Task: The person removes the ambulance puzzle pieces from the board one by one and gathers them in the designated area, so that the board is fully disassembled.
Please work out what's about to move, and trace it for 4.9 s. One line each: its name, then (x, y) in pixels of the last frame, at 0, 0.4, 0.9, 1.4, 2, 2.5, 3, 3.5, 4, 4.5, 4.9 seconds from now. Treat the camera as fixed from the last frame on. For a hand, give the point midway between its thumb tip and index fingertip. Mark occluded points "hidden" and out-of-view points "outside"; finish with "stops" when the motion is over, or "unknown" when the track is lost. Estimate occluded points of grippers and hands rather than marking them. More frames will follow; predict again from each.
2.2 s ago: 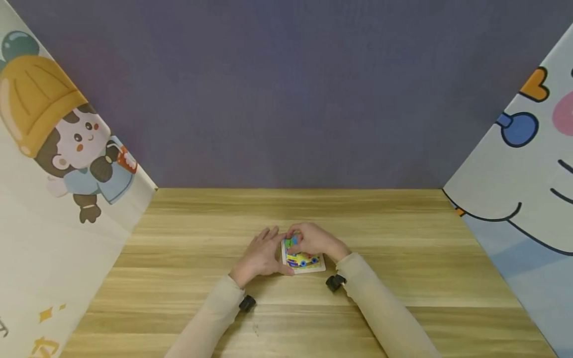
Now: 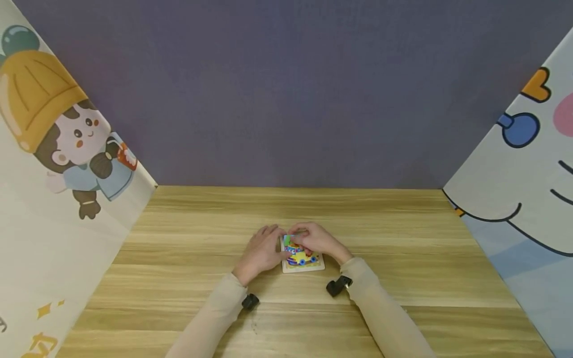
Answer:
green and blue puzzle piece: (289, 241) (288, 240) (290, 240) (294, 242) (304, 240) (318, 239) (336, 236) (351, 233) (354, 232) stops
right hand: (290, 240) (292, 237) (293, 237) (296, 236) (307, 236) (323, 234) (341, 231) (356, 228) (359, 227) stops

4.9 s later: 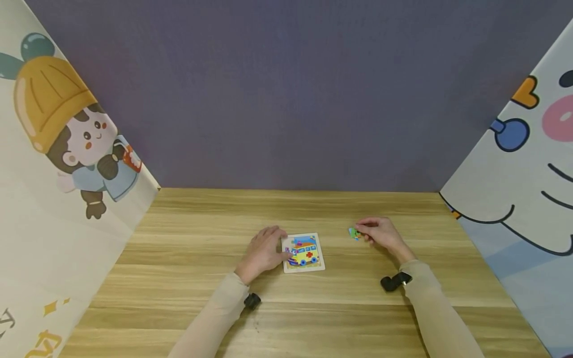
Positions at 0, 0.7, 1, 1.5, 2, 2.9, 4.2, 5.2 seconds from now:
right hand: (359, 227) (361, 225) (360, 225) (361, 224) (345, 225) (302, 240) stops

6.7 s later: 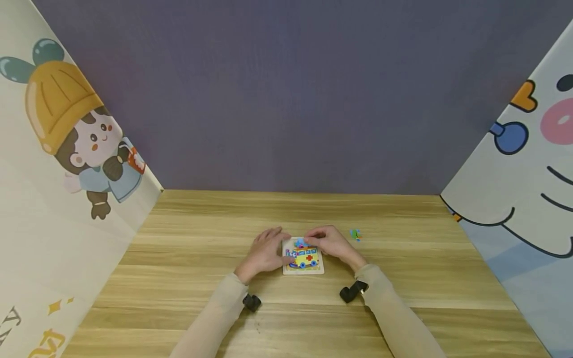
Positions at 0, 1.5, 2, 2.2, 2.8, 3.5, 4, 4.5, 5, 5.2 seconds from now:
blue puzzle piece with red siren: (302, 244) (312, 244) (319, 246) (324, 246) (339, 244) (362, 236) (372, 234) stops
right hand: (306, 240) (320, 240) (325, 242) (330, 242) (345, 239) (366, 232) (377, 229) stops

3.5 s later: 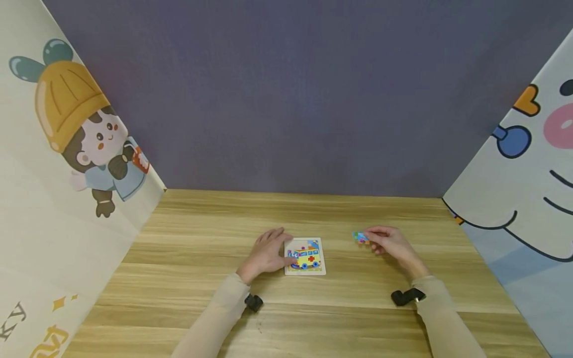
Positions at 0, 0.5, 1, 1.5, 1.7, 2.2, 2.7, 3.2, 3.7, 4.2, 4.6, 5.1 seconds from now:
right hand: (368, 234) (379, 231) (378, 230) (377, 233) (378, 232) (377, 233) (379, 232) (372, 230) (348, 237) (325, 241) (314, 242) (311, 244)

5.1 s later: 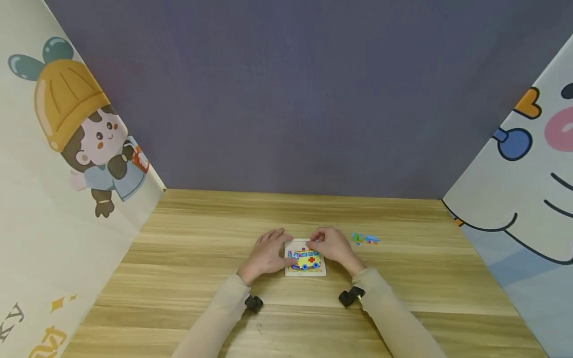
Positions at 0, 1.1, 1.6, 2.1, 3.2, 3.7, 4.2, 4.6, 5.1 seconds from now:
blue and orange puzzle piece: (312, 246) (313, 247) (315, 246) (316, 245) (316, 246) (322, 242) (328, 240) (337, 239) (348, 237)
right hand: (311, 245) (312, 245) (314, 250) (314, 250) (315, 249) (321, 244) (329, 243) (338, 243) (349, 241)

